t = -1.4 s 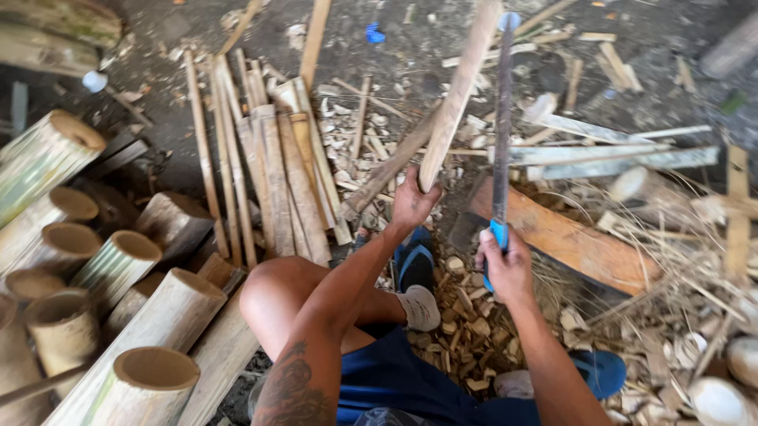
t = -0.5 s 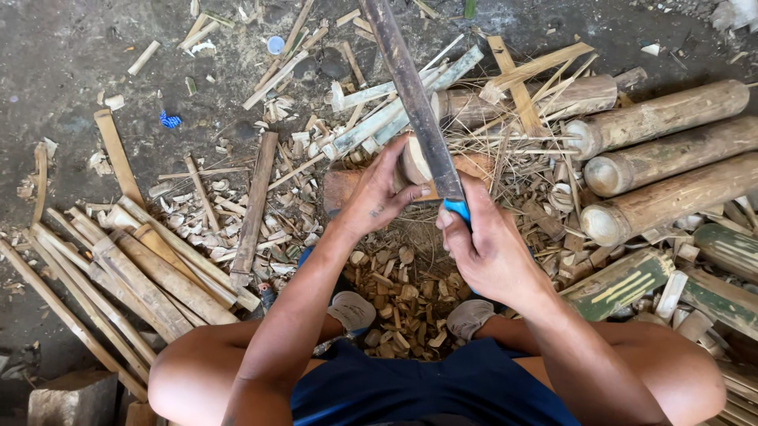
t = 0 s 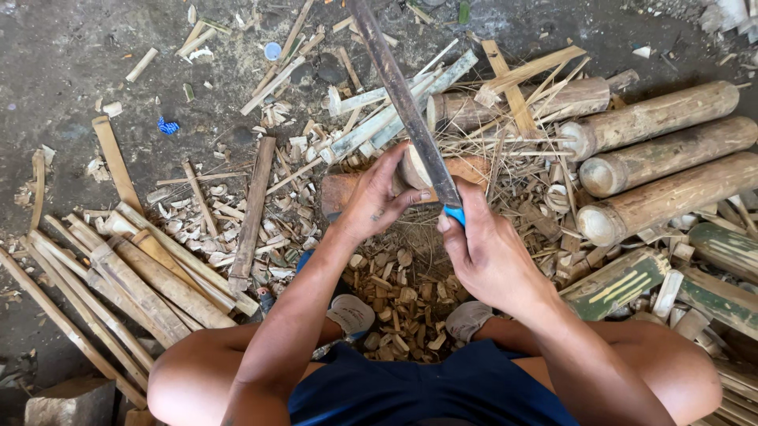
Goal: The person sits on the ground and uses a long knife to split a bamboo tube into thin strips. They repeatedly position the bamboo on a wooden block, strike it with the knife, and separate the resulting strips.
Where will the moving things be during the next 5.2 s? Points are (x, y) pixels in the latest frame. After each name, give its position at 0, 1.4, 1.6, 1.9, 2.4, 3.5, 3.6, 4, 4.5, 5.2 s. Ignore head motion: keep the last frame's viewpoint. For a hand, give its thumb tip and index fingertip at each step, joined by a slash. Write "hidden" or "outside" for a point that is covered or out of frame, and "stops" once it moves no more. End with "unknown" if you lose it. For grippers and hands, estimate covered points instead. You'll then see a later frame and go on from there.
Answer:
long knife with blue handle: (409, 116) (411, 110) (439, 91) (391, 143) (395, 130) (393, 189) (391, 190) (380, 189) (353, 70) (375, 197)
bamboo slat: (416, 168) (427, 156) (442, 141) (431, 160) (466, 119) (375, 134) (368, 131) (359, 138) (417, 108) (317, 139)
thin grey-green bamboo strip: hidden hidden hidden hidden hidden (391, 87) (384, 101) (379, 108) (363, 107) (339, 107)
left hand: (425, 195)/(411, 140) (433, 37)/(422, 38) unknown
right hand: (449, 224)/(454, 185) (484, 181)/(495, 164) (506, 180)/(517, 158) (463, 193)/(462, 180) (465, 186)/(462, 181) (401, 212)/(409, 198) (400, 220)/(410, 205) (392, 227)/(401, 218) (408, 208)/(415, 188) (380, 226)/(384, 218)

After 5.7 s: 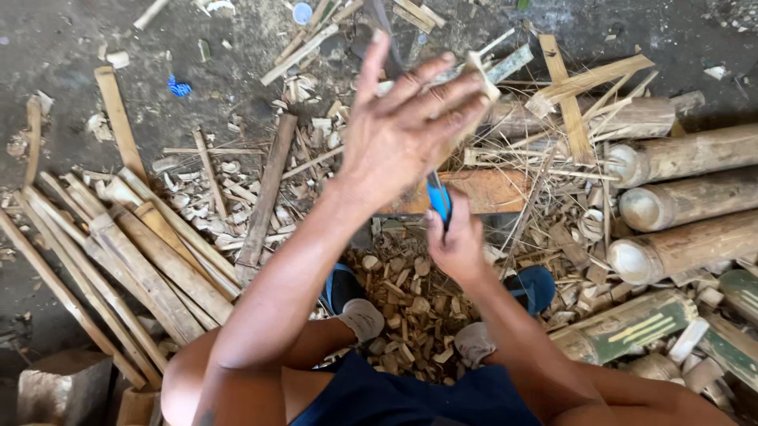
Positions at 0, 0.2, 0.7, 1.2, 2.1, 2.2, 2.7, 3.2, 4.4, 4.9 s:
long knife with blue handle: (431, 178) (422, 203) (417, 192) (423, 199) (395, 134) (400, 139) (418, 173) (390, 141) (397, 131) (414, 155)
bamboo slat: (456, 124) (428, 154) (406, 168) (412, 177) (400, 175) (405, 179) (376, 156) (391, 180) (398, 158) (405, 166)
thin grey-green bamboo strip: (484, 122) (523, 121) (477, 117) (452, 118) (508, 107) stops
left hand: (454, 113)/(483, 107) (451, 120)/(482, 120) (411, 109)/(440, 103) (431, 90)/(459, 81) (405, 153)/(383, 147) (411, 157)/(387, 151) (357, 123)/(348, 126) (376, 137)/(370, 134) (407, 139)/(390, 116) (405, 132)/(386, 125)
right hand: (427, 219)/(439, 200) (423, 222)/(430, 219) (423, 214)/(430, 215) (432, 226)/(436, 226) (442, 258)/(446, 225) (440, 258)/(442, 230) (434, 243)/(440, 237) (414, 243)/(416, 231) (430, 241)/(431, 233) (432, 238)/(434, 236)

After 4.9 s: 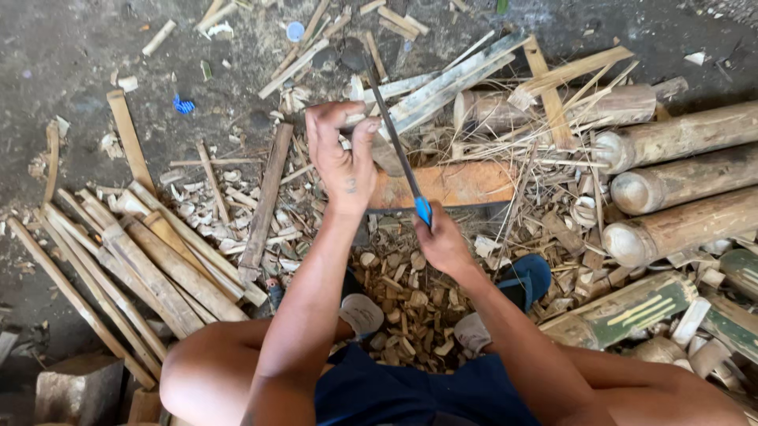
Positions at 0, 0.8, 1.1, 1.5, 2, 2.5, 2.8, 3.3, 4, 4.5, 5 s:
long knife with blue handle: (397, 144) (413, 174) (427, 212) (424, 183) (375, 144) (378, 162) (411, 179) (402, 174) (417, 176) (324, 189) (229, 251)
bamboo slat: (377, 144) (344, 125) (323, 93) (345, 115) (349, 148) (343, 151) (354, 145) (346, 135) (336, 134) (235, 112) (155, 268)
left hand: (374, 112)/(357, 106) (356, 116)/(328, 100) (342, 109)/(308, 88) (378, 133)/(372, 127) (318, 114)/(330, 102) (309, 128)/(328, 123) (329, 123)/(333, 89) (393, 126)/(328, 101) (364, 117)/(301, 119) (273, 193)/(238, 184) (186, 280)/(144, 294)
right hand: (419, 224)/(421, 222) (426, 229)/(433, 231) (425, 239)/(429, 240) (426, 237)/(432, 241) (406, 231)/(408, 218) (413, 244)/(418, 238) (429, 235)/(432, 233) (413, 232)/(418, 230) (422, 227)/(429, 227) (356, 240)/(363, 238) (278, 283)/(283, 277)

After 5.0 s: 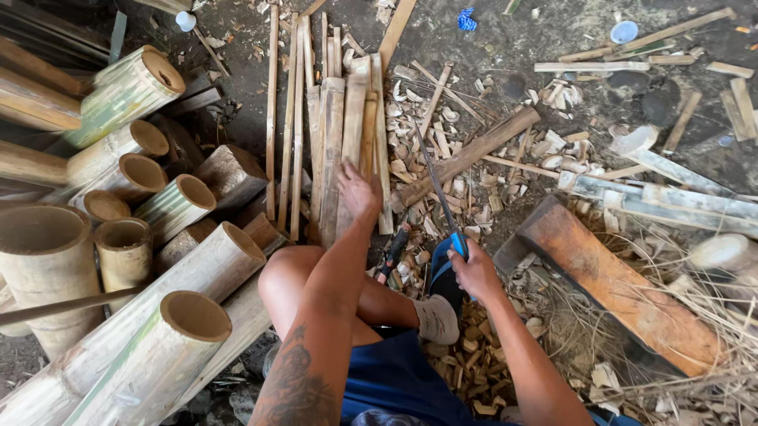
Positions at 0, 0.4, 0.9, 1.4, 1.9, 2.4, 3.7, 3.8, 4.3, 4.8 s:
long knife with blue handle: (438, 192) (461, 188) (651, 168) outside outside outside outside outside (708, 271) (646, 271)
bamboo slat: (353, 142) (378, 158) stops
brownish bamboo slat: (465, 157) (475, 149) (552, 86) outside outside outside outside outside outside outside
left hand: (377, 176)/(345, 160) (418, 199)/(416, 175) (525, 183)/(505, 141) outside outside outside unknown
right hand: (451, 251)/(453, 249) (466, 256)/(469, 253) (569, 256)/(568, 258) outside outside outside outside outside (737, 362)/(744, 353) (644, 341)/(648, 343)

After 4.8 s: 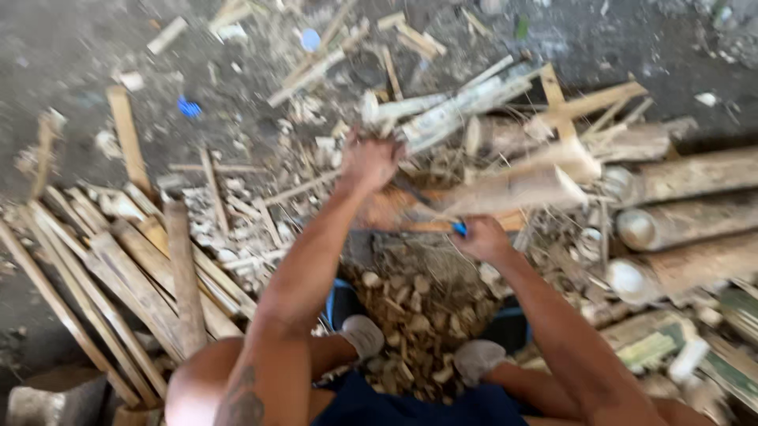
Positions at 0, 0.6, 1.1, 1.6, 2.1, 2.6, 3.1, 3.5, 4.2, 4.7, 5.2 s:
long knife with blue handle: (415, 193) (437, 213) (417, 162) (438, 239) (425, 205) (415, 152) (427, 201) (390, 158) (410, 201) (400, 152) (425, 215)
brownish bamboo slat: (503, 193) (454, 182) (537, 136) (486, 172) (375, 167) (414, 174) (400, 171) (397, 173) (371, 178) (402, 173) (410, 176)
thin grey-green bamboo strip: (539, 163) (468, 179) (564, 100) (540, 125) (560, 134) stops
left hand: (410, 140)/(402, 112) (505, 149)/(495, 136) (530, 134)/(568, 119) (476, 170)/(514, 154) (344, 130)/(332, 119) (414, 155)/(399, 146) (387, 142)/(381, 139) (374, 138)/(368, 135) (334, 141)/(331, 133) (415, 155)/(402, 140) (413, 150)/(403, 145)
right hand: (449, 239)/(455, 237) (433, 239)/(434, 236) (459, 233)/(466, 222) (433, 245)/(441, 234) (432, 247)/(438, 251) (455, 239)/(441, 242) (437, 244)/(435, 252) (424, 240)/(416, 241) (415, 239)/(412, 249) (442, 252)/(428, 263) (431, 246)/(430, 265)

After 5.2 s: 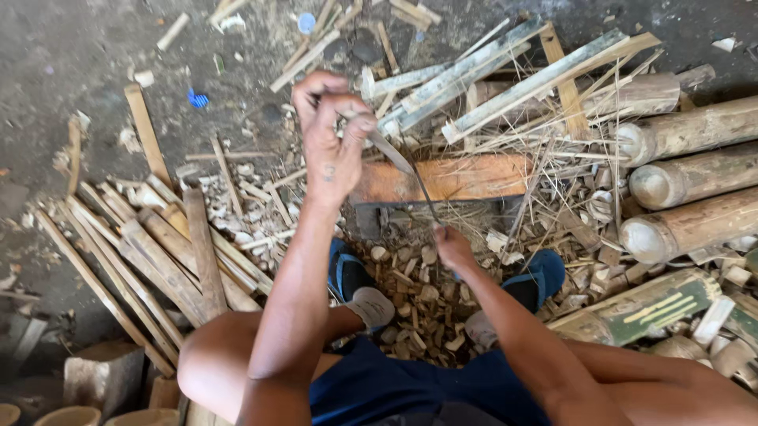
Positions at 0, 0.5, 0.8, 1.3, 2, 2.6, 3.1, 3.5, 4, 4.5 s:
long knife with blue handle: (422, 187) (362, 113) (423, 173) (339, 122) (426, 186) (453, 184) (395, 148) (421, 176) stops
brownish bamboo slat: (379, 142) (365, 128) (354, 140) (368, 160) (357, 142) (348, 113) (348, 145) (346, 156) (364, 133) (367, 129)
left hand: (378, 114)/(369, 110) (342, 88)/(334, 87) (325, 98)/(305, 96) (336, 148)/(308, 78) (346, 142)/(301, 116) (366, 127)/(356, 118) (321, 115)/(333, 102) (318, 121)/(327, 124) (350, 116)/(345, 81) (384, 105)/(342, 77)
right hand: (429, 218)/(430, 237) (403, 199)/(399, 211) (433, 215)/(432, 235) (389, 234)/(381, 229) (442, 228)/(439, 246) (461, 228)/(457, 244) (425, 222)/(421, 235) (433, 217)/(430, 231) (441, 217)/(438, 224) (432, 211)/(427, 231)

